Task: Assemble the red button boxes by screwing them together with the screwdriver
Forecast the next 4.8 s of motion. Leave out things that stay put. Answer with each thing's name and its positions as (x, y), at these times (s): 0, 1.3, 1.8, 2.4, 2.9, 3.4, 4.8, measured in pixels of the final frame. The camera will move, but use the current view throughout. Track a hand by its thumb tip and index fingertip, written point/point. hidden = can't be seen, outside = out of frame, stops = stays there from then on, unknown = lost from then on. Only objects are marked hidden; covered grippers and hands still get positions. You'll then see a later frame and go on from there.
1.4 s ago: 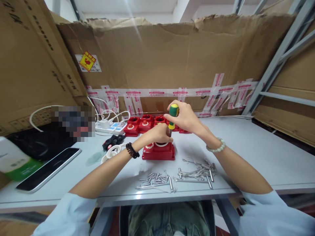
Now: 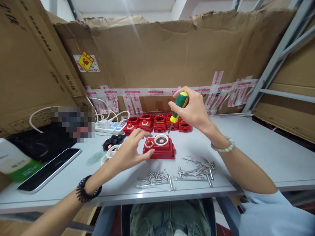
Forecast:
green and yellow screwdriver: (178, 108) (164, 125) (163, 128) (163, 127) (164, 126) (166, 125) (168, 124)
red button box cover: (158, 145) (175, 146) stops
red button box base: (159, 155) (177, 154) stops
white plastic ring: (161, 140) (178, 140) (177, 141) (178, 139) stops
left hand: (153, 150)/(153, 139) (173, 154)/(171, 142) (173, 155)/(171, 144) (167, 145)/(170, 147) (169, 147)/(167, 147) (168, 145)/(169, 147) (165, 151)/(166, 150)
right hand: (171, 103)/(175, 100) (158, 121)/(162, 119) (153, 125)/(160, 123) (157, 131)/(157, 123) (153, 125)/(165, 123) (161, 125)/(157, 116) (155, 124)/(162, 112)

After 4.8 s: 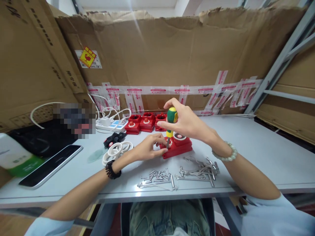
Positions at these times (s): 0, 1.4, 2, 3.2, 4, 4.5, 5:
green and yellow screwdriver: (171, 123) (167, 113) (166, 117) (161, 118) stops
red button box cover: (176, 144) (176, 143) (175, 143) (175, 143) (175, 142) (175, 140) (171, 139)
red button box base: (178, 152) (177, 152) (177, 151) (177, 151) (177, 151) (176, 149) (170, 149)
white plastic ring: (180, 136) (179, 137) (179, 137) (179, 135) (180, 135) (179, 132) (173, 130)
left hand: (167, 150)/(168, 149) (161, 146)/(157, 143) (170, 157)/(166, 143) (170, 154)/(163, 146) (167, 133)/(167, 135) (167, 135)/(163, 135) (165, 134)/(167, 134)
right hand: (159, 123)/(165, 110) (163, 113)/(164, 102) (161, 116)/(162, 107) (152, 115)/(163, 114) (158, 117)/(165, 116) (157, 118)/(163, 114) (161, 120)/(159, 115)

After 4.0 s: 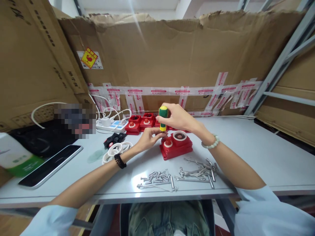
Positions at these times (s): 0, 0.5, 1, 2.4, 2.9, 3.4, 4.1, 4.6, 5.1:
green and yellow screwdriver: (163, 119) (162, 118) (163, 119) (161, 118) (159, 117) (170, 101) (184, 93) (185, 121) (185, 122)
red button box cover: (175, 143) (175, 141) (171, 140) stops
red button box base: (177, 152) (176, 150) (170, 150) stops
white plastic ring: (180, 136) (179, 133) (173, 131) stops
left hand: (167, 134)/(167, 136) (167, 136)/(163, 136) (165, 135)/(167, 135) (164, 135)/(162, 136) (160, 141)/(158, 143) (164, 158)/(162, 156) (163, 141)/(161, 139) (150, 166)/(155, 168) (154, 161)/(158, 160)
right hand: (159, 118)/(165, 117) (157, 119)/(163, 116) (162, 121)/(159, 116) (154, 118)/(161, 117) (153, 118)/(161, 117) (164, 99)/(169, 98) (176, 95)/(180, 94) (181, 126)/(181, 124) (180, 126)/(182, 124)

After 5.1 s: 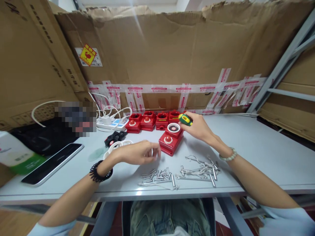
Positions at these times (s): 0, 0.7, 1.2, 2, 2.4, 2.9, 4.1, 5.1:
green and yellow screwdriver: (186, 120) (182, 128) (182, 126) (193, 116) (193, 115) (193, 115) (190, 118) (189, 120)
red button box cover: (171, 138) (164, 141) (164, 135) (174, 120) (174, 119) (173, 120) (172, 122) (169, 122)
white plastic ring: (174, 128) (166, 134) (169, 130) (180, 113) (180, 112) (180, 113) (177, 116) (175, 119)
black button module with red center: hidden hidden (169, 132) (168, 137) (168, 137) (118, 124) (113, 136) (113, 136)
left hand: (155, 159)/(159, 158) (156, 152)/(163, 131) (166, 144)/(167, 124) (169, 144)/(168, 132) (169, 135)/(164, 134) (118, 120)/(118, 118) (161, 148)/(158, 145) (108, 139)/(106, 137)
right hand: (181, 124)/(183, 122) (174, 134)/(176, 130) (173, 140)/(171, 124) (179, 119)/(185, 112) (179, 119)/(185, 112) (179, 119)/(184, 112) (177, 123)/(182, 114) (175, 126)/(180, 116)

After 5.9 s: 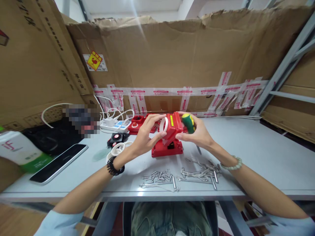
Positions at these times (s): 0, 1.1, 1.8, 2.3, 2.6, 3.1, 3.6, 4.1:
green and yellow screwdriver: (190, 124) (177, 140) (180, 137) (181, 137) (182, 135) (179, 140) (180, 137) (181, 137)
red button box cover: (172, 128) (165, 135) (168, 134) (168, 134) (170, 131) (165, 136) (168, 132) (169, 131)
white plastic ring: (164, 127) (158, 135) (162, 129) (161, 131) (163, 129) (157, 136) (162, 130) (136, 133)
left hand: (166, 132)/(167, 116) (160, 120)/(160, 138) (154, 116)/(159, 130) (159, 125)/(165, 126) (163, 130)/(164, 133) (158, 122)/(157, 139) (163, 132)/(164, 124) (141, 136)/(140, 129)
right hand: (174, 136)/(176, 114) (174, 137)/(163, 126) (175, 136)/(169, 122) (174, 139)/(171, 121) (174, 138)/(173, 119) (174, 139)/(168, 125) (175, 139)/(171, 121) (175, 138)/(173, 119)

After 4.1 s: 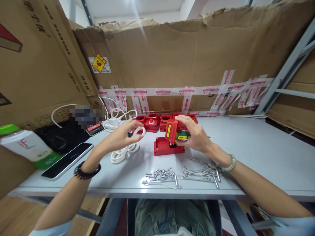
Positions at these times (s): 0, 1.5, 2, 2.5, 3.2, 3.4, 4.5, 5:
green and yellow screwdriver: (183, 136) (191, 137) (190, 138) (189, 140) stops
red button box cover: (171, 130) (170, 138) (169, 141) (168, 142) (171, 124) (172, 130) (186, 124) (179, 115)
white plastic ring: (139, 132) hidden hidden hidden hidden hidden (134, 143) (160, 115)
left hand: (144, 135)/(143, 129) (164, 148)/(164, 132) (163, 153)/(163, 136) (161, 153)/(163, 135) (169, 140)/(164, 123) (175, 148)/(172, 128) (141, 146)/(141, 139) (160, 118)/(162, 108)
right hand: (177, 137)/(174, 118) (189, 141)/(189, 138) (188, 143)/(188, 138) (183, 150)/(175, 133) (175, 136)/(178, 112) (172, 143)/(171, 122) (182, 130)/(186, 119) (174, 128)/(181, 109)

